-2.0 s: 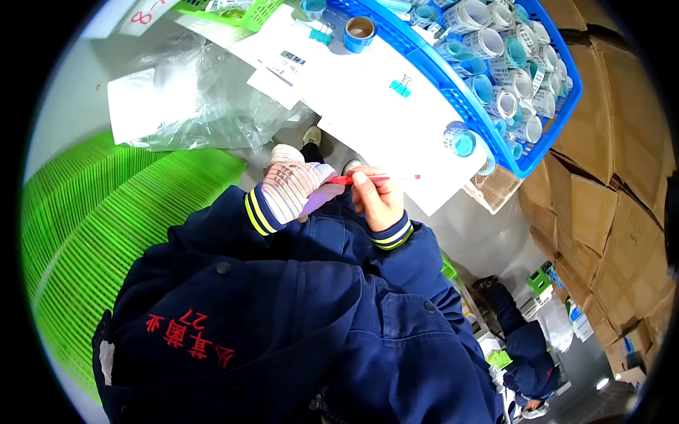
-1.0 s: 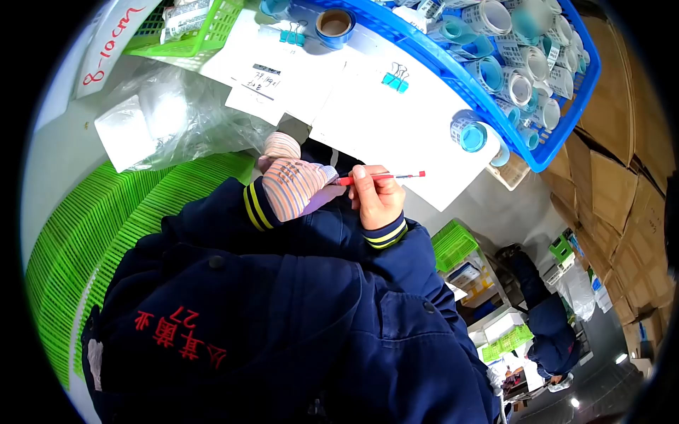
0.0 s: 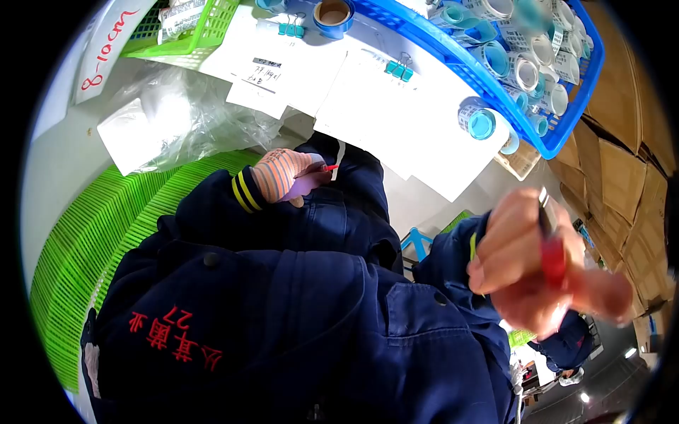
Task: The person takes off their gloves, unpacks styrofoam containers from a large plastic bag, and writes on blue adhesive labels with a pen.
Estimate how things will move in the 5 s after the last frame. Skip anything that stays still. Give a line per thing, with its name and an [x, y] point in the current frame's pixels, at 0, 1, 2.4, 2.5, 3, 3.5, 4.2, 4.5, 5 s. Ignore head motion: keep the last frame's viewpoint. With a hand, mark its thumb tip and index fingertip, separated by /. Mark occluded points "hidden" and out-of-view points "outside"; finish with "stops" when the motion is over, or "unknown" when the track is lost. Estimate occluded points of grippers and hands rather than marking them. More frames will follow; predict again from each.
red pen: [552, 249] [525, 361] [404, 137] [400, 137] [384, 170] [378, 207] [369, 249] hidden hidden
red pen cap: [330, 167] [328, 169] [352, 151] [351, 155] [352, 179] hidden hidden hidden hidden
loose purple striped work glove: [297, 200] hidden [319, 196] [319, 197] [317, 200] [315, 203] [288, 195] [302, 186] [293, 206]
left hand: [323, 180]/[311, 184] [329, 176]/[314, 186] [350, 160]/[348, 168] [354, 165]/[349, 171] [352, 191]/[343, 193] [350, 187]/[348, 175] [312, 166]/[318, 151] [324, 157]/[327, 124] [226, 163]/[242, 136]
right hand: [584, 323]/[611, 273] [503, 389]/outside [390, 138]/[386, 136] [382, 139]/[379, 136] [362, 175]/[360, 175] [385, 270]/[383, 265] [374, 246]/[376, 243] [382, 254]/[387, 248] [340, 188]/[325, 150]

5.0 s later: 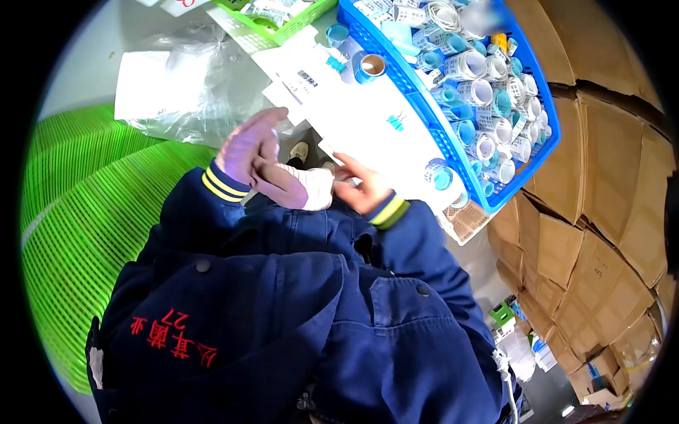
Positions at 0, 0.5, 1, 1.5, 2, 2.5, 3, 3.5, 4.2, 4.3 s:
loose purple striped work glove: [297, 187] [261, 219] [201, 187] [225, 188] [253, 204] [270, 202] [263, 146] [313, 147] hidden hidden
left hand: [270, 128]/[286, 117] [209, 178]/[208, 147] [149, 168]/[142, 149] [184, 151]/[183, 132] [222, 175]/[247, 151] [279, 216]/[238, 165] [303, 181]/[304, 162] [238, 266]/[251, 247] [202, 359]/[200, 352] [206, 362]/[204, 356]
right hand: [335, 187]/[333, 156] [282, 220]/[279, 231] [290, 239]/[304, 253] [298, 209]/[299, 224] [298, 207]/[299, 223] [287, 204]/[285, 164] [277, 163]/[273, 153] [331, 100]/[345, 77] [198, 304]/[191, 298] [198, 311]/[192, 306]

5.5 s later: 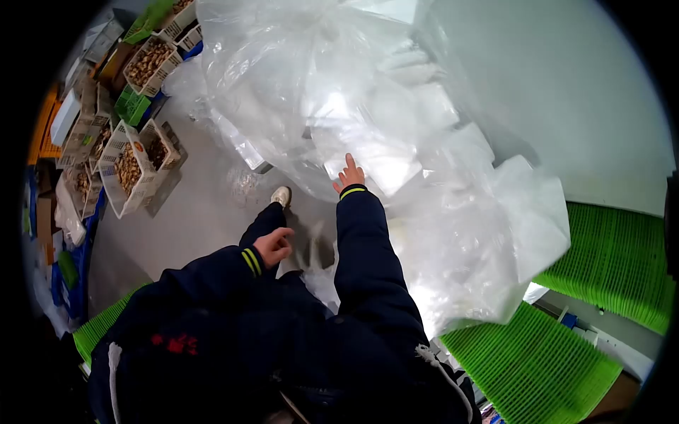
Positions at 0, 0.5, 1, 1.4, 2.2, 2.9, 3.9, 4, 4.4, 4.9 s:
large clear plastic bag of foam boxes: [318, 85] [367, 68] [365, 79] [357, 87] [395, 75] [404, 93] [404, 93] [404, 93] [418, 94] [428, 73]
left hand: [287, 249]/[292, 233] [337, 70]/[343, 47] [347, 109]/[357, 84] [323, 118]/[322, 114] [408, 64]/[413, 57] [405, 143]/[418, 135] [443, 156]/[446, 137] [443, 158]/[444, 139] [456, 158]/[456, 142] [480, 141]/[486, 131]
right hand: [352, 156]/[349, 159] [527, 81]/[524, 76] [377, 178]/[378, 174] [391, 146]/[403, 128] [484, 110]/[490, 105] [442, 169]/[462, 156] [469, 151]/[476, 145] [468, 153]/[474, 148] [464, 151]/[463, 154] [462, 158]/[465, 151]

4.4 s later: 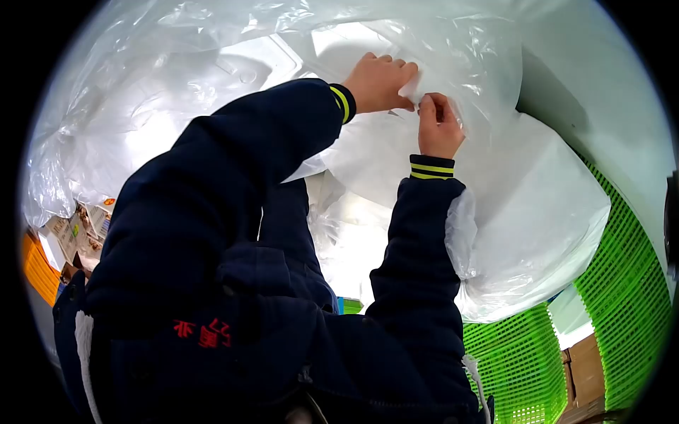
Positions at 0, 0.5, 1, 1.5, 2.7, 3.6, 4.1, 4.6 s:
large clear plastic bag of foam boxes: [255, 74] [235, 28] [295, 18] [252, 20] stops
white styrofoam box: hidden hidden [360, 41] [337, 40] [341, 44] [275, 47] [278, 53] [248, 82]
white styrofoam box: hidden hidden hidden [409, 104] [417, 114] [407, 100] [416, 104] [387, 100]
left hand: [413, 107]/[410, 74] [459, 72]/[473, 45] [388, 27]/[392, 19] [280, 83]/[289, 70] [335, 75]/[342, 66] [238, 9]/outside [225, 47]/[249, 18] [189, 98]/[223, 60]
right hand: [423, 100]/[423, 103] [418, 116]/[423, 103] [353, 73]/[380, 63] [332, 110]/[345, 106] [387, 90]/[389, 94] [390, 83]/[392, 83] [414, 85]/[422, 83] [397, 106]/[406, 100]

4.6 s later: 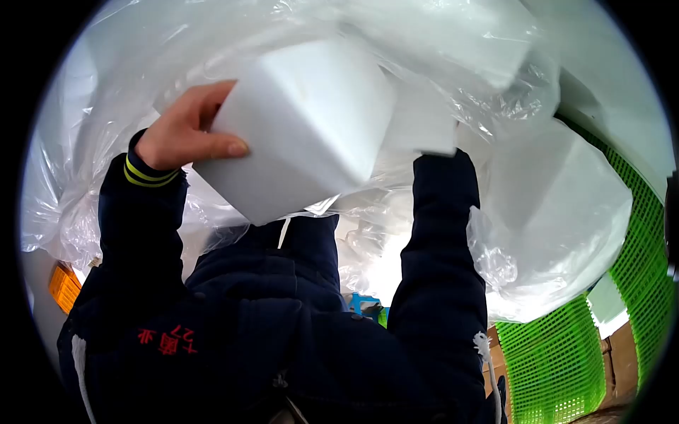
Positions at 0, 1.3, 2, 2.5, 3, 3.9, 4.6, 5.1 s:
large clear plastic bag of foam boxes: [212, 58] [212, 58] [212, 58] [212, 58] [276, 65] [332, 107] [372, 177] [372, 177]
white styrofoam box: [297, 127] outside [601, 298] [606, 295] stops
white styrofoam box: [419, 111] [550, 330] [580, 375] [595, 353] stops
white styrofoam box: hidden hidden hidden hidden hidden [343, 114] [394, 122] [399, 134]
left hand: [244, 153]/[266, 106] outside [559, 342]/[570, 348] [354, 226]/[370, 220] [402, 61]/[416, 47] outside [307, 87]/[313, 76] [311, 93]/[311, 83]
right hand: [430, 119]/[439, 112] outside outside outside [445, 65]/[448, 70] [374, 61]/[388, 62] [430, 110]/[431, 103] [425, 120]/[429, 111]

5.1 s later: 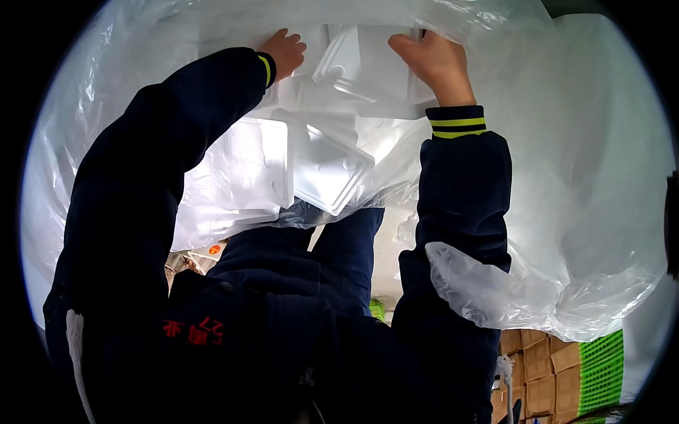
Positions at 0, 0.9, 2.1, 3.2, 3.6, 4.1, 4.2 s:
white styrofoam box: hidden hidden hidden hidden outside [476, 401] [483, 398]
white styrofoam box: [647, 344] [647, 344] [647, 344] hidden outside [442, 399] [449, 395]
white styrofoam box: [377, 69] [402, 77] [299, 423] [290, 370] outside [489, 417] [497, 411]
white styrofoam box: [249, 48] [239, 78] [145, 368] [151, 322] outside outside outside
left hand: [291, 70]/[287, 61] [326, 53]/[320, 48] [202, 391]/[200, 380] [170, 334]/[136, 294] outside [464, 423]/[478, 423] [474, 418]/[488, 416]
right hand: [397, 40]/[403, 31] [427, 36]/[430, 26] unknown

